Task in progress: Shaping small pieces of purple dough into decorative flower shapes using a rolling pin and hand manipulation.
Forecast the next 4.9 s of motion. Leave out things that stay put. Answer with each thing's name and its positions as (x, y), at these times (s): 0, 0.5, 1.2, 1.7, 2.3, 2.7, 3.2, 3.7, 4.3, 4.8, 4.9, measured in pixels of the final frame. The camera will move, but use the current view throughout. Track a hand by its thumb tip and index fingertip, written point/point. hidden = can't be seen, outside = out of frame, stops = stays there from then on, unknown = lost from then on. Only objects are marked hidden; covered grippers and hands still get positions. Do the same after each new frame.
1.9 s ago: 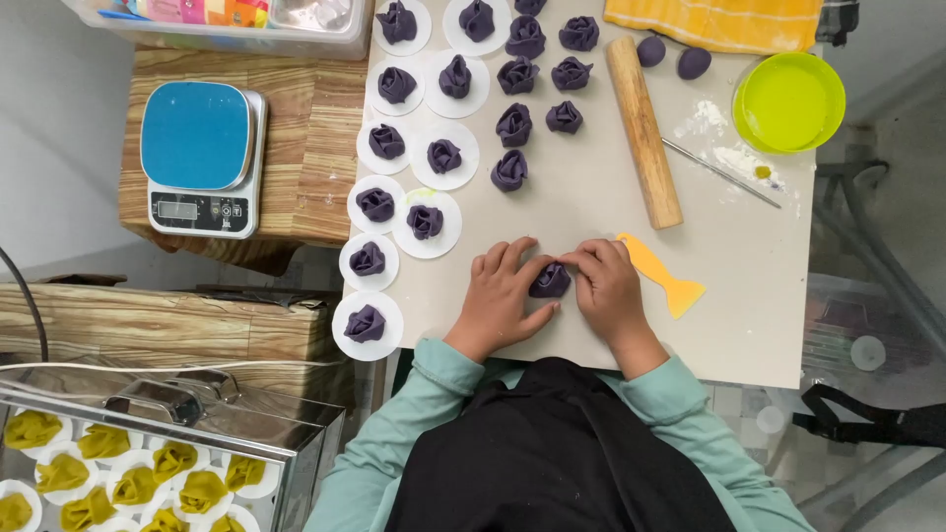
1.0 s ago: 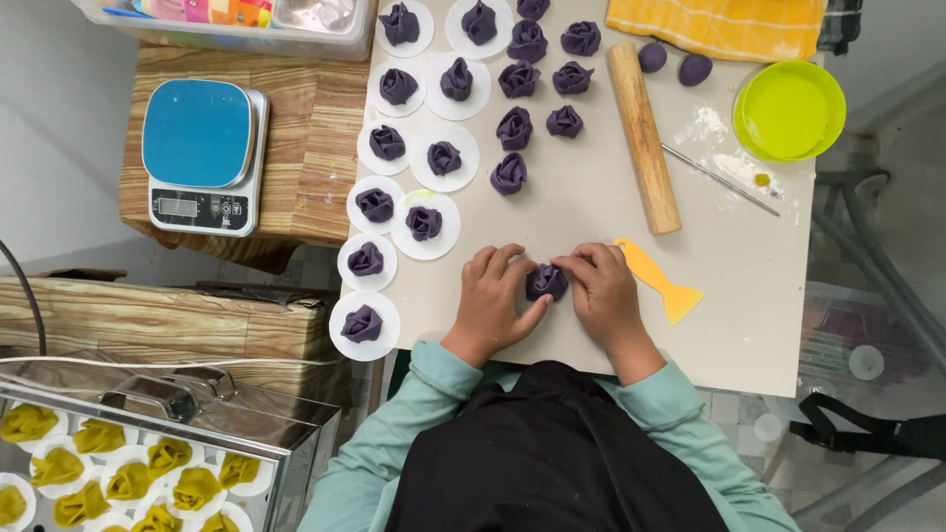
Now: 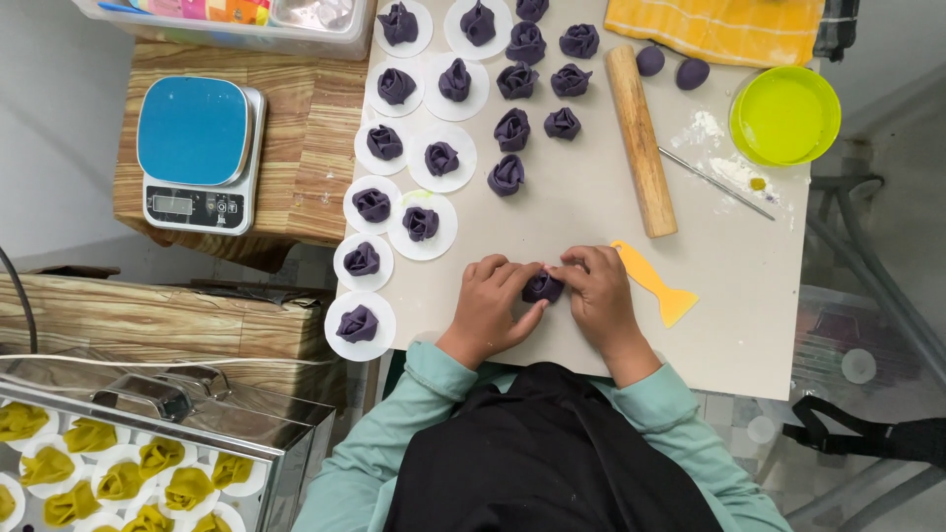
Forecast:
yellow plastic scraper: (653, 282) (653, 282) (653, 282) (649, 276) (629, 296) (624, 260) (591, 264) (585, 268) (593, 270) (565, 267) (568, 267)
right hand: (576, 264)/(551, 275) (581, 264)/(553, 268) (583, 265)/(555, 266) (615, 279)/(610, 259) (608, 299)/(613, 264) (632, 240)/(656, 230) (598, 240)/(616, 230) (592, 242)/(607, 231) (608, 249)/(623, 237) (567, 247)/(581, 226) (577, 245)/(595, 222)

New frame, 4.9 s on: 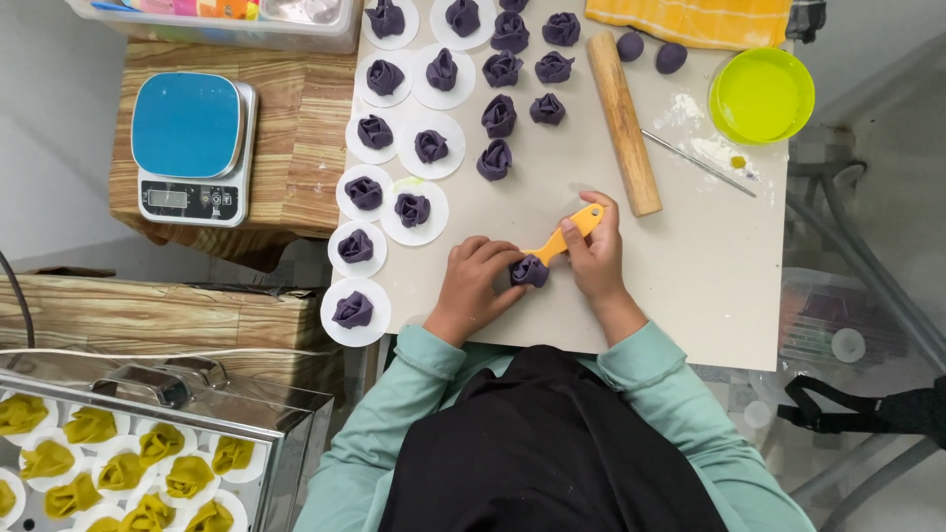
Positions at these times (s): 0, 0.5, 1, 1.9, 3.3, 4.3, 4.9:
purple dough flower: (529, 270) (524, 217) (542, 149) stops
yellow plastic scraper: (559, 241) (598, 222) (621, 215) (714, 248) (692, 246) stops
purple dough ball: (671, 58) (671, 58) (671, 58) (671, 58) (662, 53) (539, 244) (542, 238)
left hand: (526, 286)/(523, 258) (522, 232)/(516, 206) (540, 165)/(526, 141) (517, 215)/(515, 199) (515, 195)/(517, 192) (556, 257)/(548, 234) (544, 247)/(540, 239)
right hand: (567, 221)/(583, 198) (624, 203)/(647, 189) (654, 202)/(677, 192) (746, 236)/(779, 230) (655, 67)/(657, 46) (530, 256)/(537, 238) (546, 242)/(537, 221)

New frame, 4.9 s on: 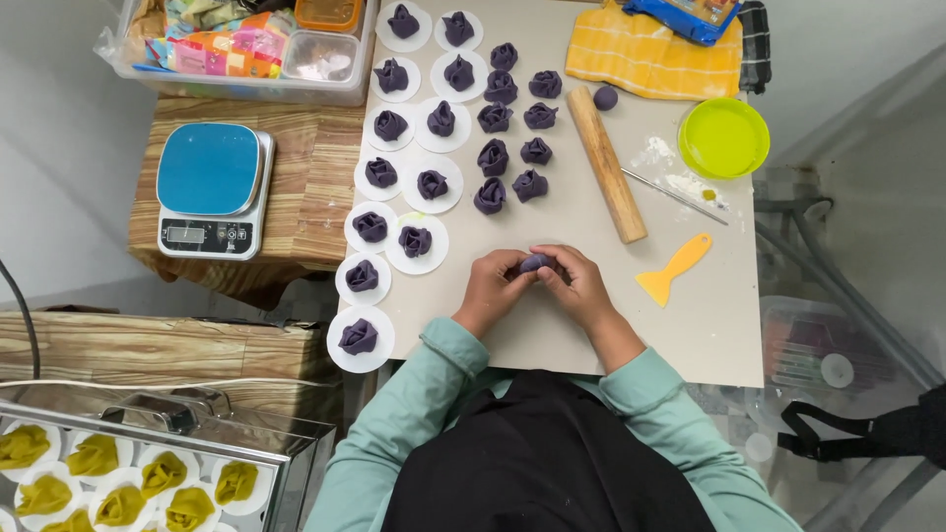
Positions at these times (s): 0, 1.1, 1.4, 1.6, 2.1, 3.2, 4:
purple dough ball: (537, 263) (546, 259) (543, 265) (542, 268) (543, 274) (521, 265) (513, 275)
left hand: (539, 271)/(535, 264) (543, 266)/(533, 268) (553, 273)/(531, 277) (555, 275)/(530, 286) (558, 279)/(533, 292) (501, 227)/(503, 264) (494, 230)/(505, 266)
right hand: (540, 264)/(532, 247) (553, 253)/(540, 242) (548, 257)/(536, 258) (545, 261)/(536, 268) (544, 246)/(548, 278) (511, 275)/(535, 281) (500, 295)/(526, 292)

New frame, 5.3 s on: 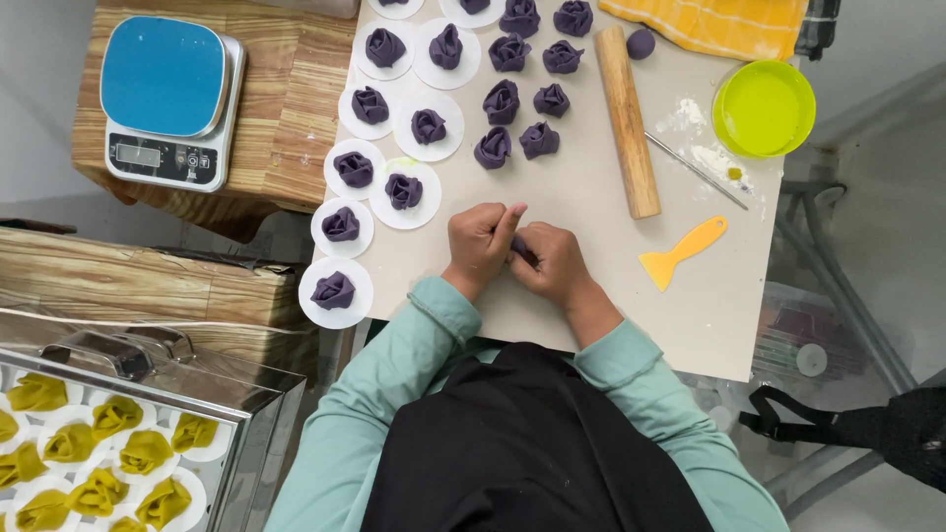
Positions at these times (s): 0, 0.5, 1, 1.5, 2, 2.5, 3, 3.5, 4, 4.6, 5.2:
purple dough ball: (520, 247) (508, 227) (507, 241) (517, 227) (510, 256) (514, 254) (509, 235) (509, 251) (514, 250) (510, 240) (504, 232)
left hand: (520, 204)/(500, 243) (487, 198)/(509, 203) (499, 191)/(493, 234) (532, 208)/(526, 225) (527, 206)/(503, 236) (520, 203)/(513, 224) (466, 191)/(496, 225) (476, 183)/(491, 217) (492, 196)/(505, 220) (464, 203)/(495, 199) (443, 218)/(499, 206)
right hand: (503, 250)/(523, 260) (505, 242)/(526, 261) (501, 245)/(518, 257) (534, 231)/(532, 237) (512, 237)/(526, 256) (512, 230)/(519, 246) (499, 243)/(515, 243) (490, 264)/(512, 255) (494, 259)/(519, 259) (499, 245)/(516, 253) (500, 243)/(508, 248)

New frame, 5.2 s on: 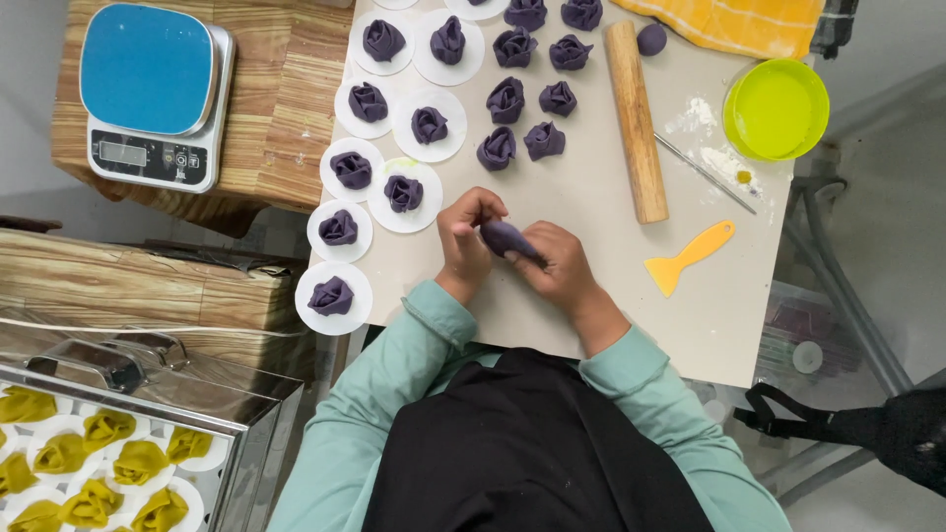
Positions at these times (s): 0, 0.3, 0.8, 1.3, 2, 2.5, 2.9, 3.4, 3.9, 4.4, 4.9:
purple dough ball: (508, 241) (535, 229) (535, 237) (538, 241) (551, 253) (553, 254) (550, 253) (542, 236) stops
left hand: (447, 229)/(503, 214) (531, 212)/(530, 203) (538, 225)/(534, 218) (550, 244)/(548, 240) (556, 254)/(555, 250) (553, 246)/(548, 251) (552, 241)/(552, 237) (535, 224)/(529, 198) (544, 227)/(542, 230) (553, 241)/(553, 231) (549, 234)/(545, 233)
right hand: (505, 252)/(512, 256) (538, 232)/(540, 246) (548, 224)/(546, 232) (572, 222)/(554, 234) (604, 228)/(564, 242) (621, 248)/(556, 234) (579, 210)/(567, 248) (545, 228)/(551, 224) (550, 229)/(550, 226) stops

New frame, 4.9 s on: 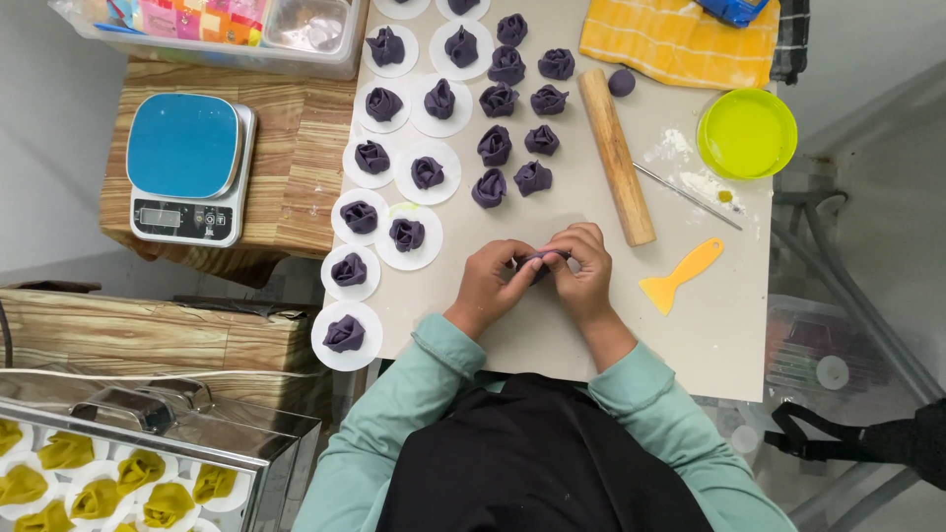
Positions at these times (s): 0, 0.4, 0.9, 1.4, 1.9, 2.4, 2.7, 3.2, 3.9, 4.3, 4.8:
left hand: (540, 259)/(536, 259) (536, 260)/(534, 255) (538, 263)/(534, 256) (534, 261)/(525, 243) (537, 269)/(525, 234) (533, 262)/(515, 216) (529, 256)/(519, 257) (530, 260)/(525, 255) (533, 256)/(534, 260) (530, 255)/(527, 262) (534, 255)/(532, 252)
right hand: (542, 256)/(539, 249) (581, 251)/(554, 245) (574, 241)/(558, 222) (560, 242)/(549, 243) (551, 248)/(554, 243) (540, 253)/(541, 256) (546, 264)/(535, 235) (547, 250)/(538, 241) (550, 254)/(541, 228) (554, 252)/(539, 235) (543, 250)/(539, 250)

